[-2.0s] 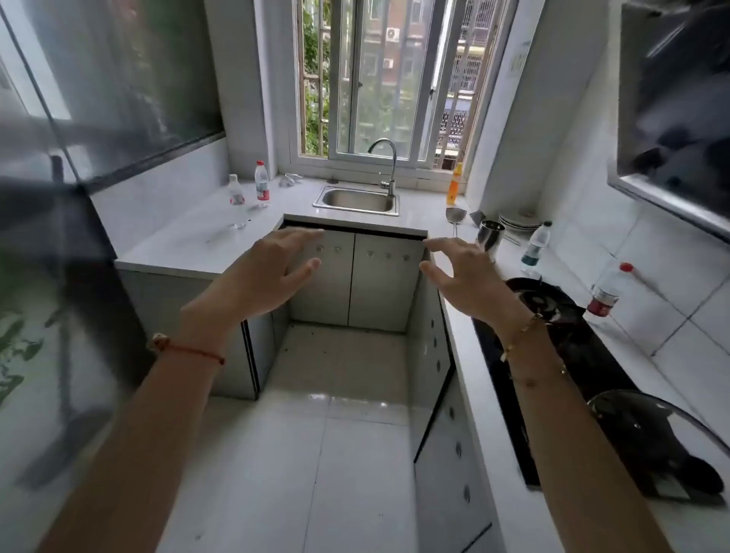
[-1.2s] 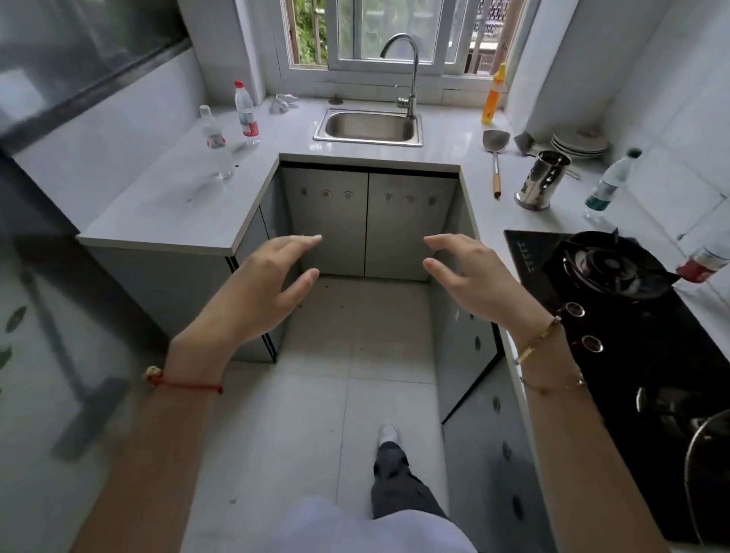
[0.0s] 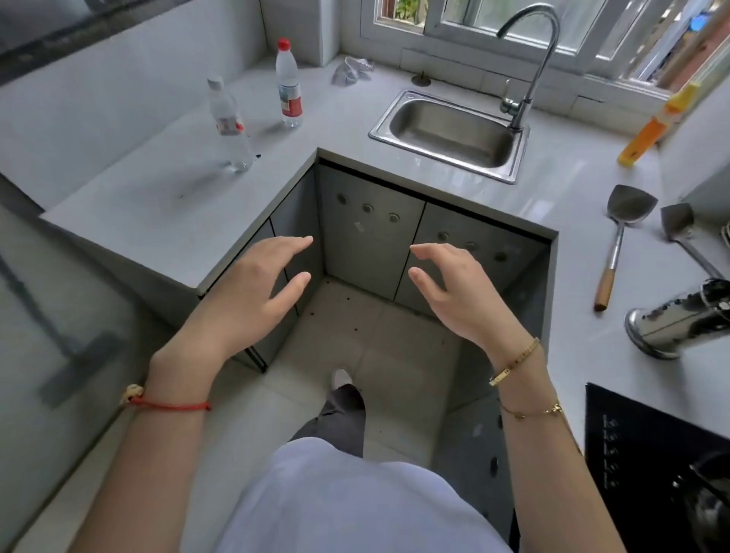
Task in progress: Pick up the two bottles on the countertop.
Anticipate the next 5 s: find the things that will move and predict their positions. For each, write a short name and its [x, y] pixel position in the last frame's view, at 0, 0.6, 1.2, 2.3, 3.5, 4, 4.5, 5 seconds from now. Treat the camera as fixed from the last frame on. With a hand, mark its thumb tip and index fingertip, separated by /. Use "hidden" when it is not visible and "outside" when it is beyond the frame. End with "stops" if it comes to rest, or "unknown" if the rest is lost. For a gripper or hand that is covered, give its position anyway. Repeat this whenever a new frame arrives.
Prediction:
clear bottle with white cap: [230, 125] [230, 125] [230, 125] [230, 125] [234, 129] [252, 120] [303, 103] [342, 128]
clear bottle with red cap and red label: [289, 84] [289, 84] [289, 84] [289, 84] [287, 94] [301, 93] [351, 100] [389, 139]
left hand: [307, 273]/[313, 234] [292, 133]/[294, 105] [264, 103]/[260, 82] [250, 56]/[240, 42] [218, 87]/[225, 82] [242, 83]/[252, 73] [298, 64]/[304, 53] [344, 86]/[353, 79]
right hand: [414, 269]/[413, 248] [365, 131]/[364, 122] [325, 96]/[321, 93] [286, 42]/[278, 43] [281, 47]/[276, 47] [298, 49]/[292, 43] [353, 56]/[343, 52] [391, 94]/[388, 86]

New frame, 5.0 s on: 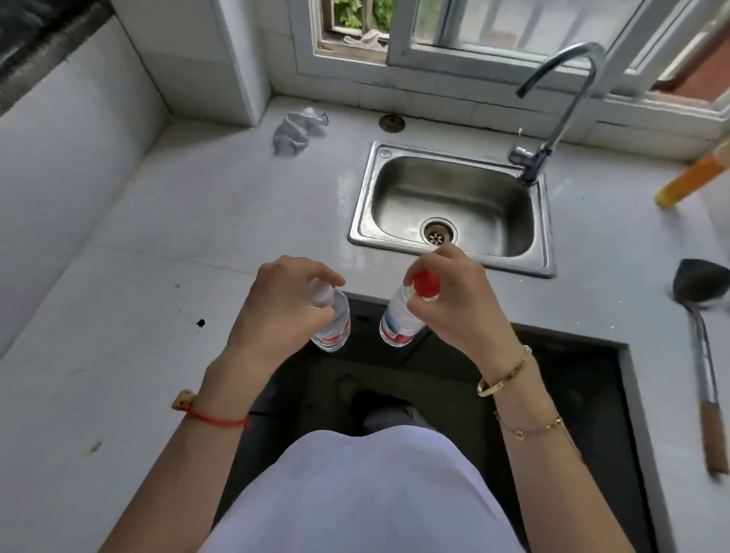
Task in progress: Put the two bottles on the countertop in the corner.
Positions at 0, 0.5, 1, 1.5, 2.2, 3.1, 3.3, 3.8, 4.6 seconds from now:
clear bottle with white cap: [331, 320] [456, 419] outside outside outside hidden hidden hidden hidden
clear bottle with red cap and red label: [404, 314] [521, 453] outside outside outside hidden hidden hidden hidden
left hand: [331, 304]/[344, 284] [483, 437]/[515, 421] outside outside outside unknown
right hand: [414, 296]/[407, 284] [557, 463]/[566, 446] outside outside outside unknown

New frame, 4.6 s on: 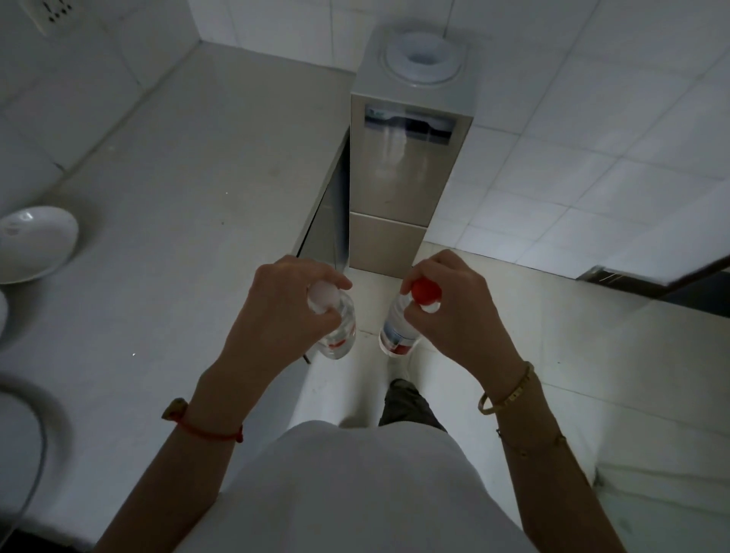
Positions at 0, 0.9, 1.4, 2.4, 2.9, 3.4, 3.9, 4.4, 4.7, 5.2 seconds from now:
clear bottle with white cap: [335, 324] [382, 162] [333, 125] [248, 43] [203, 20] [183, 10] [183, 11] [182, 8] stops
clear bottle with red cap and red label: [401, 324] [419, 154] [368, 119] [270, 34] [218, 1] outside [195, 1] outside stops
left hand: [339, 314]/[348, 286] [384, 135]/[391, 111] [333, 93]/[335, 73] [242, 8]/outside outside outside outside outside outside outside
right hand: [404, 306]/[405, 288] [422, 126]/[419, 114] [366, 86]/[362, 77] [263, 3]/outside outside outside outside outside outside outside

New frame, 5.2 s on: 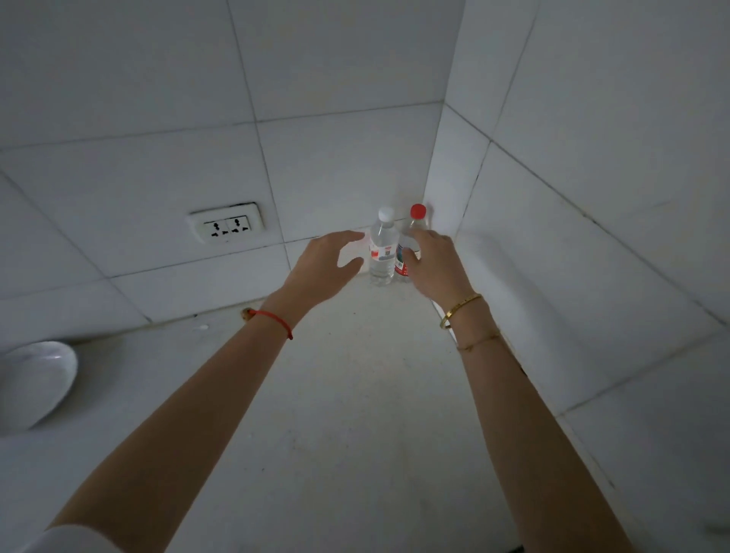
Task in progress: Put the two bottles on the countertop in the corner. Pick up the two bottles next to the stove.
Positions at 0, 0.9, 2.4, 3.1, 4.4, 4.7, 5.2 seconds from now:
left hand: [358, 257]/[360, 232] [54, 534]/[80, 471] unknown
right hand: [405, 247]/[406, 232] [205, 443]/[210, 396] unknown

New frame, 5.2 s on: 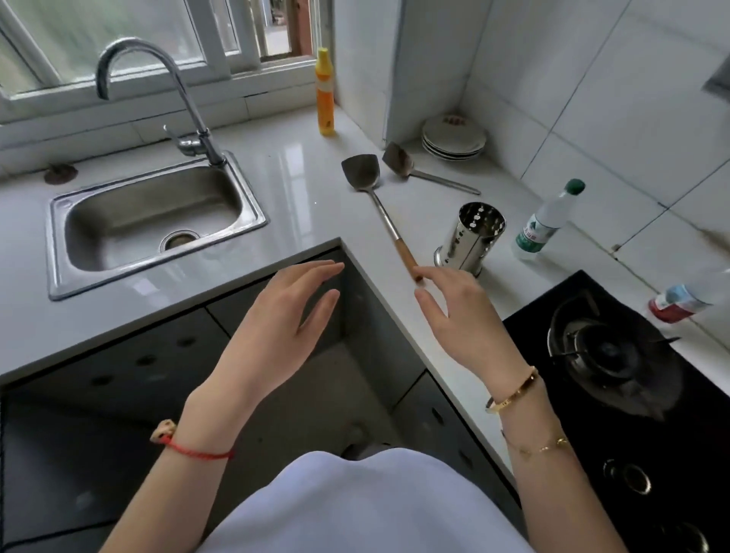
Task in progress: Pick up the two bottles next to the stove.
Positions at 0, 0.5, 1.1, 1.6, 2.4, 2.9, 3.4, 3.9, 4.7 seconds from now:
clear bottle with green cap and green label: [545, 221] [545, 221] [545, 221] [545, 221] [545, 221] [547, 227] [550, 225] [559, 219] [515, 251]
clear bottle with red cap and red label: [688, 298] [688, 298] [688, 298] [688, 298] [688, 298] [686, 293] [681, 290] [681, 259] [565, 307]
left hand: [334, 294]/[344, 265] [430, 228]/[447, 207] [485, 212]/[509, 201] [535, 195]/[560, 184] [571, 183]/[593, 186] [572, 194]/[588, 200] [573, 193]/[590, 195] [579, 189]/[602, 188] [531, 219]/[565, 212]
right hand: [418, 289]/[414, 269] [497, 257]/[500, 240] [540, 260]/[555, 253] [583, 253]/[600, 249] [727, 245]/outside outside outside outside [606, 264]/[621, 256]

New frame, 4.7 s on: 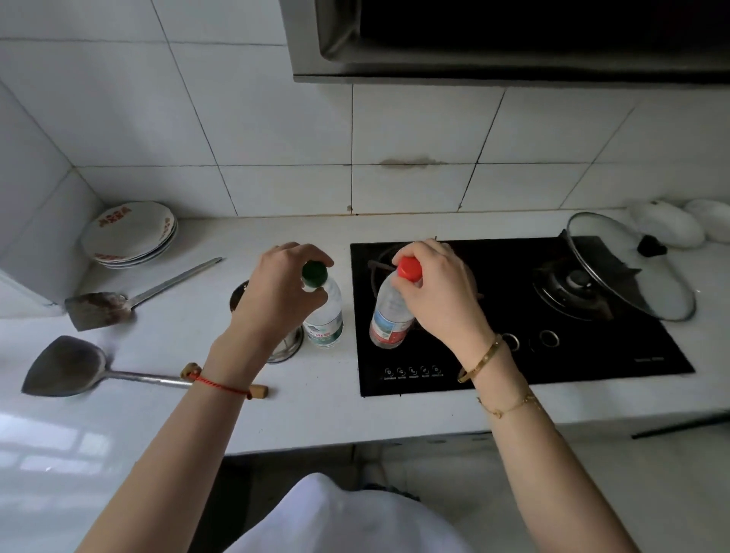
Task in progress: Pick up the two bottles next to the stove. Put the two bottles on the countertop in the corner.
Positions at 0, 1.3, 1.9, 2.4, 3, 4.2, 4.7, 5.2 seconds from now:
clear bottle with green cap and green label: [322, 308] outside outside outside outside outside outside outside
clear bottle with red cap and red label: [394, 308] outside outside outside outside outside outside outside
left hand: [315, 291]/[331, 262] outside outside outside outside outside outside outside
right hand: [398, 275]/[399, 261] outside outside outside outside outside outside outside

